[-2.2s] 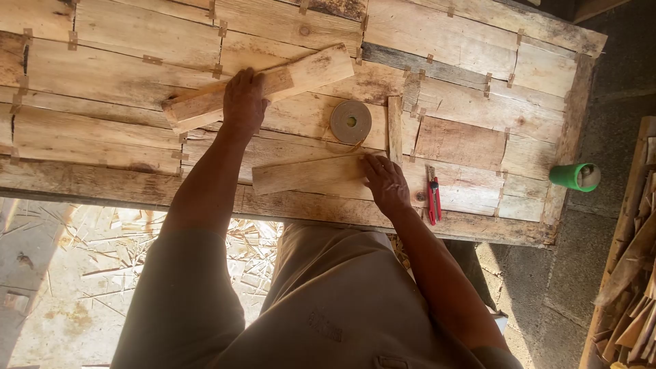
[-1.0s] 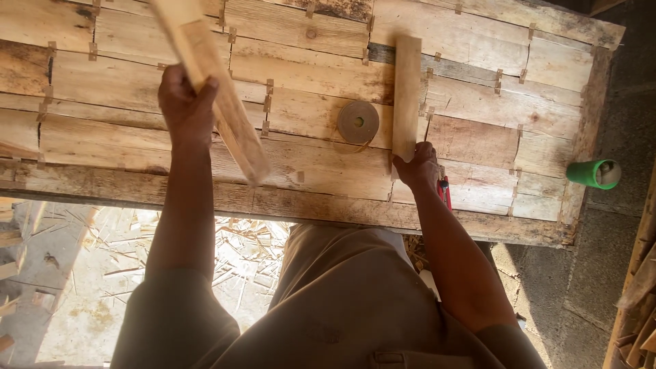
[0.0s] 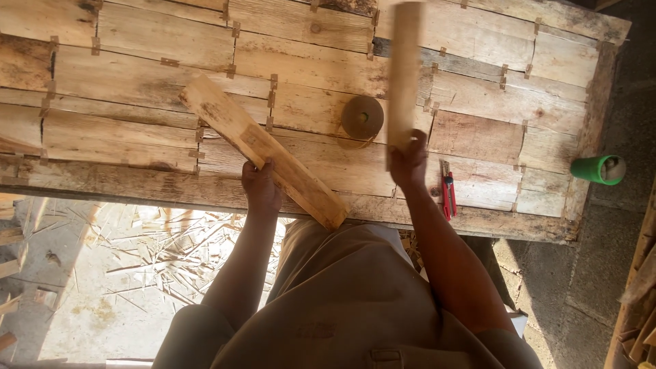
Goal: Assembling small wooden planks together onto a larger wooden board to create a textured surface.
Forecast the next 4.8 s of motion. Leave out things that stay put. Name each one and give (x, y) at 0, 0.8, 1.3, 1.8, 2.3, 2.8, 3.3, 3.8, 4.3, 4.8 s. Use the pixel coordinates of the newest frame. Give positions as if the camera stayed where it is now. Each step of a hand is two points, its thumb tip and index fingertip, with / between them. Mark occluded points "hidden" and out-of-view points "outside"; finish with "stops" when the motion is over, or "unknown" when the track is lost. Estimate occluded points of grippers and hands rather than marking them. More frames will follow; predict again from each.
long wooden planks bunch (pale plank with darker strip): (263, 152) (230, 120) (148, 70) stops
short wide pale wooden plank: (404, 82) (258, 112) (133, 36) stops
narrow wooden stick: (405, 128) (405, 128) (402, 129) (400, 127) (454, 132) (498, 97) (451, 66) (462, 65) (464, 63) (464, 68)
left hand: (269, 158)/(263, 158) (251, 121)/(238, 117) (153, 74)/(152, 84) (477, 311)/(489, 313) (457, 227)/(460, 204) (373, 194)/(360, 174) (349, 196)/(292, 187) (346, 196)/(293, 178) stops
right hand: (394, 147)/(410, 131) (337, 174)/(343, 149) (403, 169)/(416, 160) (401, 165)/(414, 160) (428, 166)/(434, 158) (457, 120)/(461, 117) (436, 100)/(438, 99) (437, 96)/(443, 99) (441, 93)/(447, 96) (445, 96)/(443, 97)

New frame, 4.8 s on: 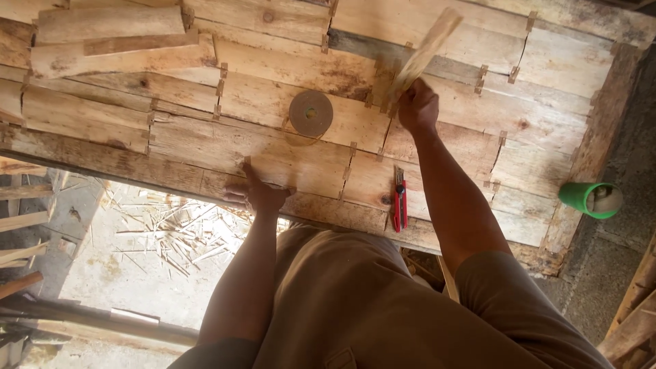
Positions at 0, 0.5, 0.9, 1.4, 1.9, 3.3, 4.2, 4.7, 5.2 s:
narrow wooden stick: (422, 57) (404, 58) (392, 51) (400, 47) (440, 46) (423, 10) (414, 13) (425, 11) (413, 14)
right hand: (402, 89)/(400, 90) (387, 99)/(397, 102) (377, 91)/(383, 91) (388, 83)/(383, 87) (406, 78)/(405, 80) (401, 52)/(411, 55) (400, 57)/(411, 61) (403, 51)/(408, 51) (395, 58)/(407, 60)

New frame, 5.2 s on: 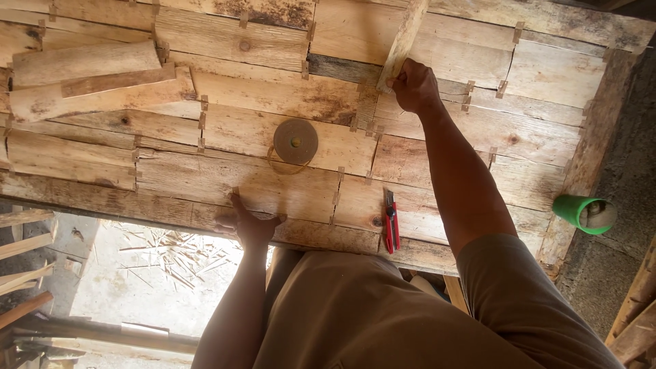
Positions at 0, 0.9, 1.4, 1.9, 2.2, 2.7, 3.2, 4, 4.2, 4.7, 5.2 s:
narrow wooden stick: (404, 39) (406, 41) (413, 39) (411, 35) (391, 37) (397, 35) (400, 38) (451, 25) (429, 32) (451, 42) (519, 66)
right hand: (388, 81)/(400, 83) (391, 82)/(402, 84) (391, 77)/(402, 80) (387, 72)/(395, 79) (381, 71)/(388, 79) (381, 72)/(389, 79) (377, 80)/(382, 82) (412, 57)/(421, 63) (405, 64)/(415, 69) (419, 71)/(415, 76) (471, 93)/(477, 96)

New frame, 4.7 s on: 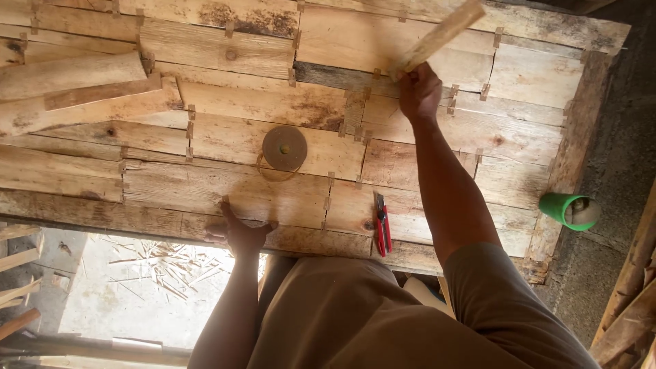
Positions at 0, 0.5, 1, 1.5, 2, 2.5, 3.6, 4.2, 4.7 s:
narrow wooden stick: (437, 40) (504, 62) (507, 66) (522, 68) (549, 73) (539, 70) (565, 37) (619, 55) (646, 66)
right hand: (406, 69)/(403, 74) (458, 89)/(464, 93) (467, 81)/(468, 89) (478, 83)/(476, 86) (496, 88)/(496, 91) (489, 87)/(494, 96) (505, 50)/(508, 55) (575, 59)/(561, 62) (590, 63)/(594, 61)

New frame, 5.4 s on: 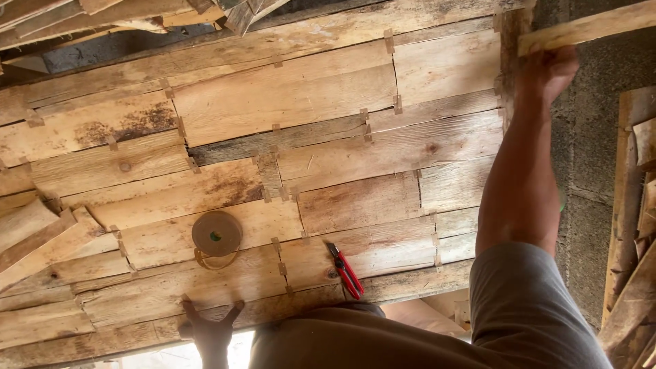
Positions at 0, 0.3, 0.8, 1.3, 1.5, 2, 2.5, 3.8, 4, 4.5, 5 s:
narrow wooden stick: (592, 27) (574, 45) (563, 48) (563, 68) (572, 69) (569, 79) (562, 85) (417, 79) (410, 78) (398, 86) (421, 86)
left hand: (241, 305)/(181, 301) (241, 305)/(179, 302) (241, 307)/(181, 303) (240, 304)/(179, 303) (240, 303)/(178, 304) (237, 303)/(175, 301) (234, 301)/(173, 301) (236, 297)/(175, 296) (236, 292)/(176, 294) stops
right hand: (539, 48)/(534, 54) (508, 70)/(514, 70) (501, 70)/(499, 79) (505, 76)/(500, 83) (509, 80)/(517, 76) (511, 93)/(512, 89) (507, 99)/(507, 97) (378, 107)/(376, 115) (371, 113)/(375, 116) (370, 119)/(374, 123) (394, 116)/(392, 120)

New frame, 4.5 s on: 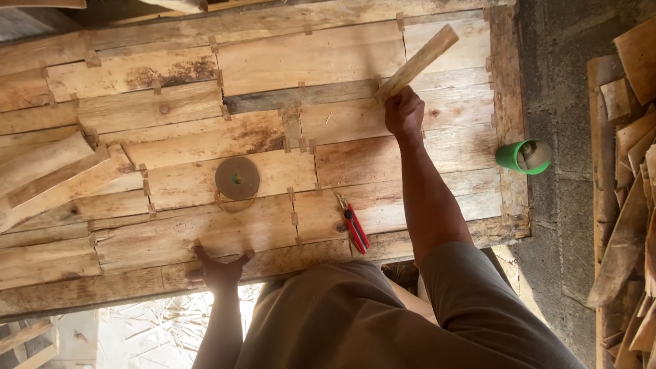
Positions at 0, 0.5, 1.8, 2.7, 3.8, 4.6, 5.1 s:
narrow wooden stick: (416, 64) (435, 68) (455, 101) (480, 121) (470, 154) (482, 171) (483, 162)
left hand: (251, 251)/(192, 244) (251, 252)/(193, 247) (244, 250)/(186, 244) (243, 249)/(185, 243) (241, 251)/(183, 242) stops
right hand: (391, 92)/(393, 96) (410, 95)/(408, 99) (419, 120)/(420, 120) (438, 134)/(437, 136) (431, 162)/(431, 166) (445, 172)/(442, 176) (441, 169)/(439, 172)

